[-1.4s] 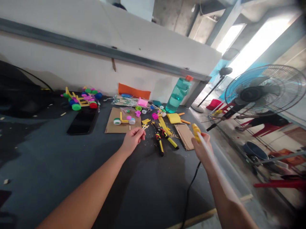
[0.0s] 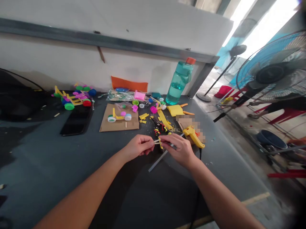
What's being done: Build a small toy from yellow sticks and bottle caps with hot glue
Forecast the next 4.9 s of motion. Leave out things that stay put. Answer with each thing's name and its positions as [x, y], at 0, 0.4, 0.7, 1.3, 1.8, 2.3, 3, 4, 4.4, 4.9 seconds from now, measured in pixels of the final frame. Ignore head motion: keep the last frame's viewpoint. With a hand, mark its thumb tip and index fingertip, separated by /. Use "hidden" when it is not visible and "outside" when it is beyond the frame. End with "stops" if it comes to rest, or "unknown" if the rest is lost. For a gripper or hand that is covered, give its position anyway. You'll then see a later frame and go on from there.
left hand: [156, 142]/[152, 151] [156, 143]/[152, 151] [156, 142]/[153, 151] [155, 143]/[153, 152] [156, 146]/[154, 153] [155, 145]/[154, 151] [152, 139]/[145, 147] [153, 137]/[152, 143] [157, 141]/[155, 145] [157, 143]/[155, 146]

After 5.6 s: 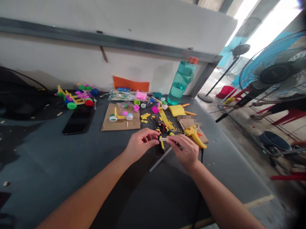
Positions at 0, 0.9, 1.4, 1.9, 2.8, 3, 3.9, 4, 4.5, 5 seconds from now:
left hand: [160, 141]/[159, 135] [160, 144]/[159, 144] [159, 142]/[160, 140] [159, 140]/[159, 142] [159, 139]/[158, 143] stops

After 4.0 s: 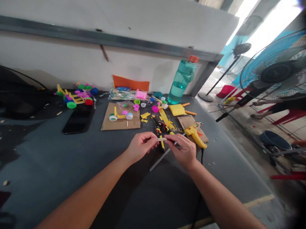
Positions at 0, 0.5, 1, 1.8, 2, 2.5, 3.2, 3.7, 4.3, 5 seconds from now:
left hand: [158, 139]/[158, 145] [159, 139]/[158, 146] [159, 140]/[158, 144] [158, 140]/[157, 144] [152, 134]/[152, 141] [130, 126]/[126, 128] [128, 124]/[126, 125] [158, 142]/[159, 137] [156, 140]/[157, 141] [157, 140]/[156, 144]

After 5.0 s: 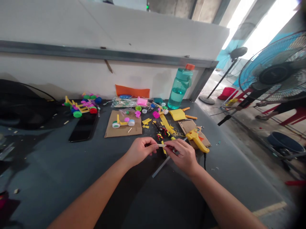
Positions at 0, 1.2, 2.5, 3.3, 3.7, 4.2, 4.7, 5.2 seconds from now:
bundle of pale wooden sticks: [161, 146] [161, 145] [161, 147] [162, 144] [162, 143] [161, 143] [154, 138] [148, 134]
short pale wooden stick: [130, 130] [129, 130] [161, 143] [161, 140] [159, 139] [159, 138] [151, 133] [142, 130]
left hand: [159, 145]/[157, 149] [129, 131]/[128, 134] [159, 142]/[155, 149] [161, 142]/[159, 146] [159, 141]/[158, 143] [159, 141]/[158, 143] [151, 135]/[151, 138] [144, 133]/[145, 135]
right hand: [167, 147]/[164, 145] [167, 147]/[164, 146] [166, 148]/[163, 147] [168, 146]/[164, 144] [167, 145]/[164, 144] [167, 145]/[164, 144] [177, 138]/[177, 133] [193, 143]/[198, 139]

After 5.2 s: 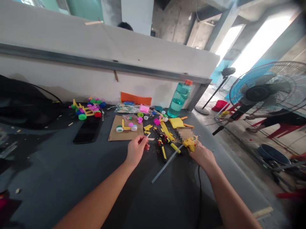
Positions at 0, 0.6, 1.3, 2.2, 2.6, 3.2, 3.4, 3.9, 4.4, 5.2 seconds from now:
yellow hot glue gun: [190, 144] [171, 145] [165, 151] [165, 151] [166, 151] [166, 151] [167, 151] [168, 150] [169, 150] [171, 147]
right hand: [191, 150]/[195, 147] [168, 152]/[165, 149] [161, 157]/[159, 158] [161, 157]/[159, 160] [160, 158]/[160, 163] [161, 157]/[161, 165] [162, 157]/[161, 165] [162, 157]/[162, 165] [163, 156]/[162, 164] [166, 154]/[164, 159]

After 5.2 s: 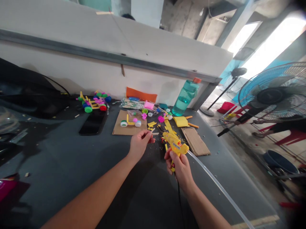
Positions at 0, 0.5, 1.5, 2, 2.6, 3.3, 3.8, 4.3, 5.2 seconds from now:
yellow hot glue gun: [176, 144] [184, 146] [200, 149] stops
bundle of pale wooden sticks: [155, 134] [150, 131] [163, 141] [166, 143] stops
short pale wooden stick: [153, 130] [148, 128] [162, 136] [164, 139] [166, 143] stops
left hand: [152, 132]/[152, 134] [148, 129]/[148, 131] [162, 139]/[160, 141] [164, 141]/[162, 144] [165, 143]/[162, 147] [165, 144]/[162, 147] [165, 145]/[162, 148] [164, 142]/[162, 145] [164, 142]/[162, 145]

